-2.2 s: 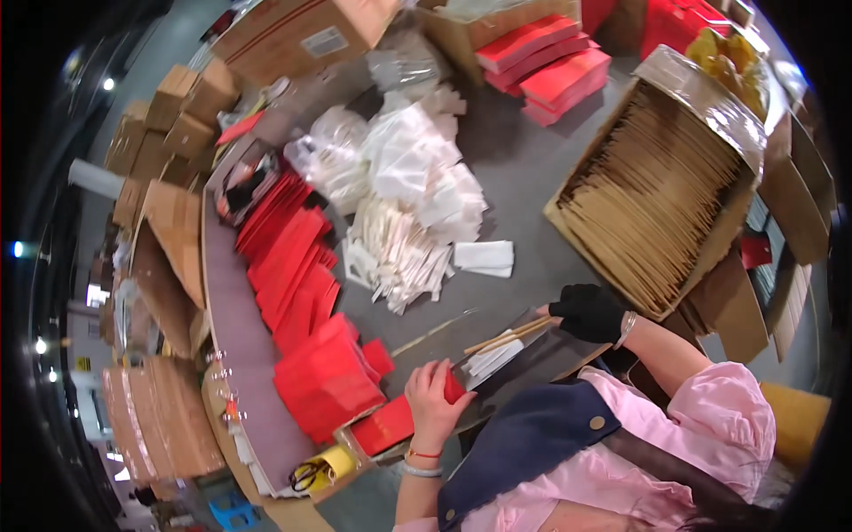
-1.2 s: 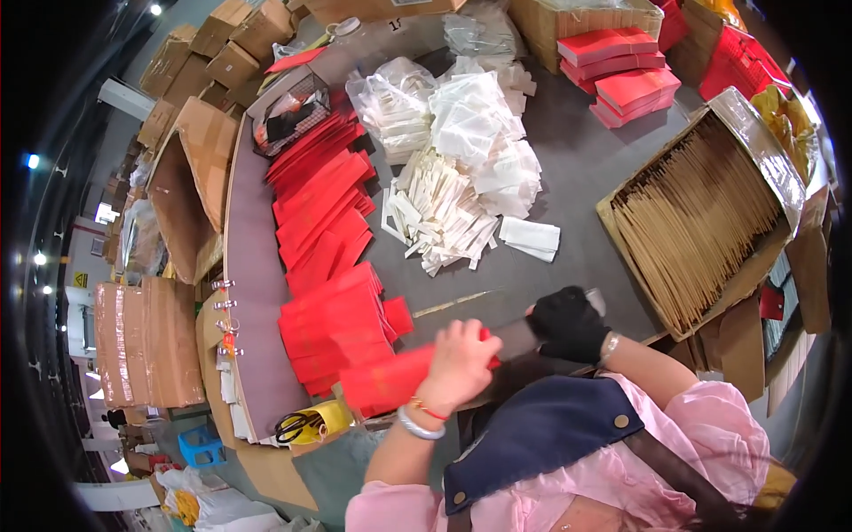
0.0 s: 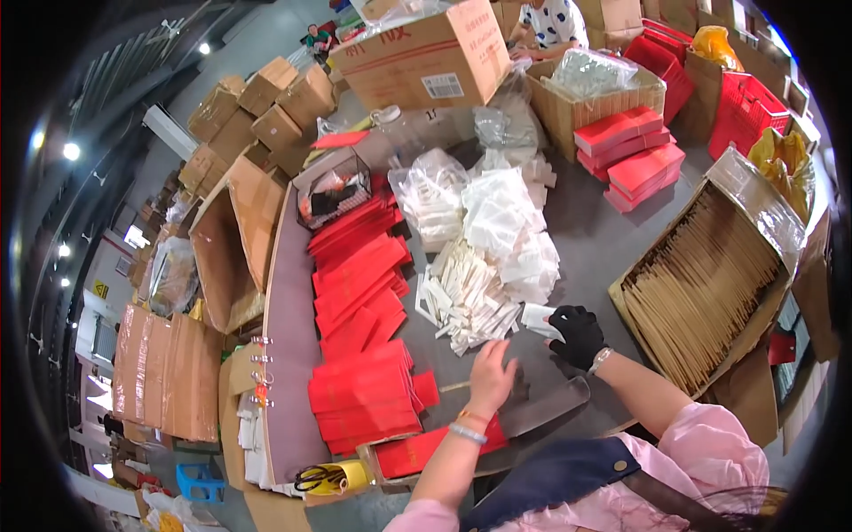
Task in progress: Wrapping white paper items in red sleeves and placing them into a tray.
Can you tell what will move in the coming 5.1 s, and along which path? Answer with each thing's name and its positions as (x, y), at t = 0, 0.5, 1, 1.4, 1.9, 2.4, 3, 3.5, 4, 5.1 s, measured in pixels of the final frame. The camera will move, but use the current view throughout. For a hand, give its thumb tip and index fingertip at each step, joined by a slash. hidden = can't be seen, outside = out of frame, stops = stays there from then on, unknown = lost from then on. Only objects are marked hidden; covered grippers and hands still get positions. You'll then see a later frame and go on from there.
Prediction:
red paper sleeve: (426, 450) (426, 450) (426, 450) (426, 450) (426, 450) (426, 450) (426, 450) (434, 446) (444, 446) (360, 365)
pair of wooden chopsticks: hidden hidden hidden hidden hidden (705, 278) (597, 345) (545, 394) (546, 404) hidden
small stack of white napkin packets: (542, 321) (539, 370) stops
slim white toothpick packet: hidden hidden (502, 334) (498, 342) (510, 352) (530, 372) (546, 373) (529, 415) hidden hidden
white napkin packet: hidden hidden hidden hidden hidden (547, 362) (549, 370) (539, 411) (539, 416) hidden
left hand: (513, 361)/(501, 344) (507, 343)/(503, 338) (502, 339)/(500, 335) (495, 344)/(490, 343) (510, 359)/(502, 359) (533, 384)/(526, 365) (530, 383)/(528, 378) (517, 428)/(506, 407) (523, 435)/(514, 404) (499, 427)/(463, 407)
right hand: (547, 351)/(547, 327) (561, 376)/(552, 369) (640, 344)/(642, 327) (686, 332)/(692, 317) (701, 323)/(707, 310) (713, 316)/(719, 307) (604, 370)/(601, 370) (595, 389)/(584, 379) (566, 400)/(565, 393) (557, 428)/(554, 395)

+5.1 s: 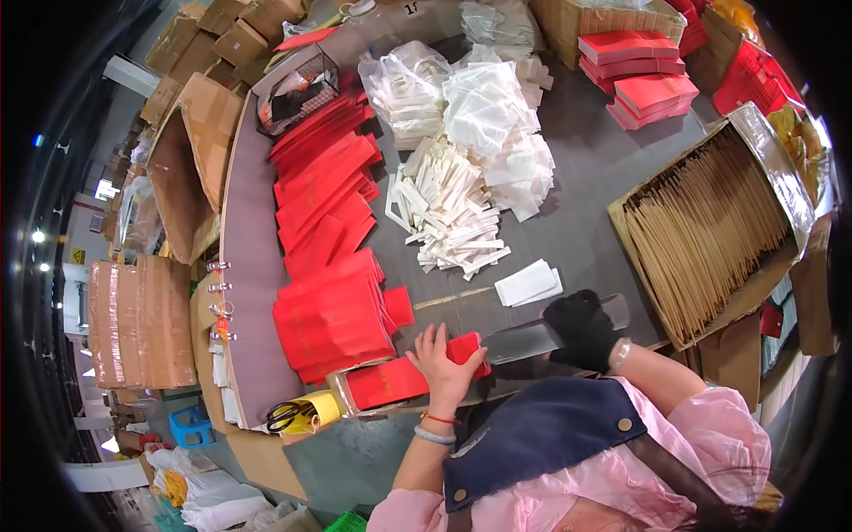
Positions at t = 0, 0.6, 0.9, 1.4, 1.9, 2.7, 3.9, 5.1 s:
long metal guide scoop: (546, 334) (542, 335) (542, 335) (542, 335) (542, 335) (562, 314) (559, 331) (541, 338)
red paper sleeve: (403, 378) (401, 376) (401, 376) (401, 376) (416, 371) (421, 369) (333, 275) (333, 275)
slim white toothpick packet: hidden hidden (489, 276) (525, 288) (526, 339) hidden hidden hidden
white napkin packet: hidden hidden hidden (534, 282) (535, 334) hidden hidden hidden
left hand: (484, 352)/(444, 327) (487, 268)/(481, 266) (482, 283)/(478, 285) (518, 303)/(510, 285) (515, 348)/(510, 329) (506, 355)/(515, 327) (494, 353)/(452, 324) (510, 296)/(504, 279)
right hand: (548, 359)/(546, 320) (664, 285)/(676, 263) (711, 267)/(718, 257) (724, 267)/(730, 260) (613, 308)/(603, 295) (524, 345)/(526, 319) (559, 357)/(557, 316) (713, 269)/(719, 261)

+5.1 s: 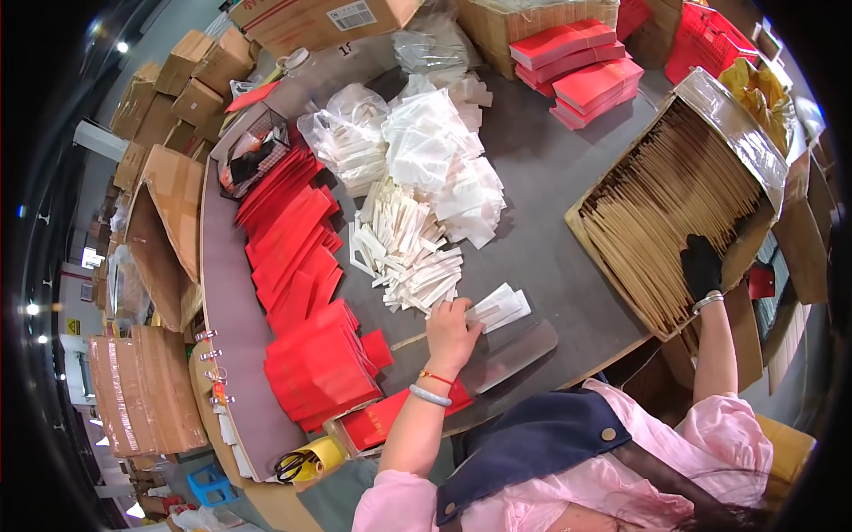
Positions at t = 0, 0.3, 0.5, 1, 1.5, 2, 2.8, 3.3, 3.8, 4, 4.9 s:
long metal guide scoop: (513, 356) (513, 356) (513, 356) (513, 356) (541, 331) (529, 342) (501, 368) (520, 355) stops
red paper sleeve: (387, 415) (387, 415) (387, 415) (400, 413) (410, 407) (306, 333) stops
red paper sleeve: hidden hidden hidden hidden hidden (390, 416) (390, 416) (390, 416) (390, 416) (390, 416) (410, 409)
pair of wooden chopsticks: hidden hidden (668, 202) (517, 358) hidden hidden hidden hidden hidden hidden hidden
pair of wooden chopsticks: hidden hidden hidden hidden hidden hidden hidden hidden (648, 218) (528, 316) (524, 347)
white napkin packet: (499, 310) (501, 309) (501, 306) (504, 360) hidden hidden hidden hidden hidden hidden hidden
white napkin and toothpick packet: hidden hidden hidden hidden hidden hidden hidden hidden (498, 313) (509, 357) (502, 370)
left hand: (480, 323)/(471, 308) (483, 328)/(472, 317) (488, 333)/(475, 327) (479, 399)/(463, 369) (492, 382)/(488, 353) (421, 377)/(399, 359) (447, 315)/(433, 299) (450, 308)/(448, 309) (491, 337)/(478, 330) (496, 369)/(488, 356) (493, 392)/(477, 361)
right hand: (685, 249)/(690, 239) (695, 246)/(700, 236) (690, 248)/(692, 234) (560, 342)/(551, 333) (506, 373)/(500, 348) (542, 359)/(540, 321) (535, 338)/(530, 302) (685, 250)/(689, 238) (680, 254)/(682, 243) (592, 308)/(579, 295) (551, 336)/(552, 327)

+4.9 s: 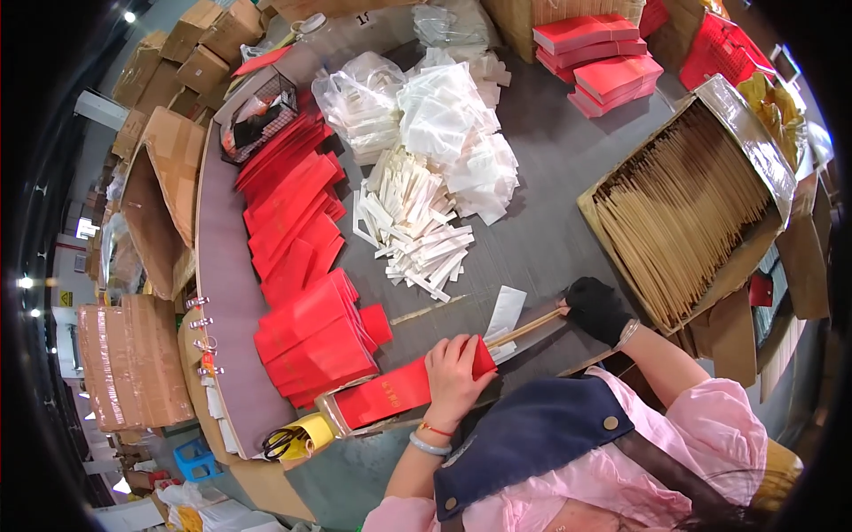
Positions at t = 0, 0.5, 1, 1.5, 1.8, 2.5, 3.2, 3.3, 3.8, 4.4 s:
long metal guide scoop: (528, 332) (528, 332) (530, 330) (541, 306) (526, 330) (504, 344) (514, 337) stops
red paper sleeve: (406, 387) (410, 385) (412, 382) (354, 352) (300, 304) stops
red paper sleeve: hidden hidden hidden (425, 378) (393, 393) (394, 387) (415, 378) stops
white napkin packet: (506, 311) (515, 317) (488, 222) (488, 222) (488, 222) (488, 222) (510, 282) stops
bunch of white napkin packets: (483, 180) (483, 180) (483, 180) (483, 180) (483, 180) (483, 180) (483, 180) (483, 180) (482, 191) (497, 254)
left hand: (492, 373)/(478, 340) (497, 367)/(488, 326) (495, 368)/(509, 343) (419, 348)/(420, 338) (467, 359)/(422, 338) (475, 359)/(426, 331) (430, 293)/(431, 289) (429, 293)/(429, 291) (434, 299)/(428, 295) (448, 288)/(447, 278)
right hand: (554, 319)/(555, 311) (528, 306)/(533, 287) (548, 345)/(530, 310) (571, 323)/(564, 284) (563, 342)/(556, 303) (531, 361)/(521, 325) (531, 277)/(521, 262) (506, 229)/(510, 191) (505, 203)/(509, 198) (631, 233)/(639, 217)

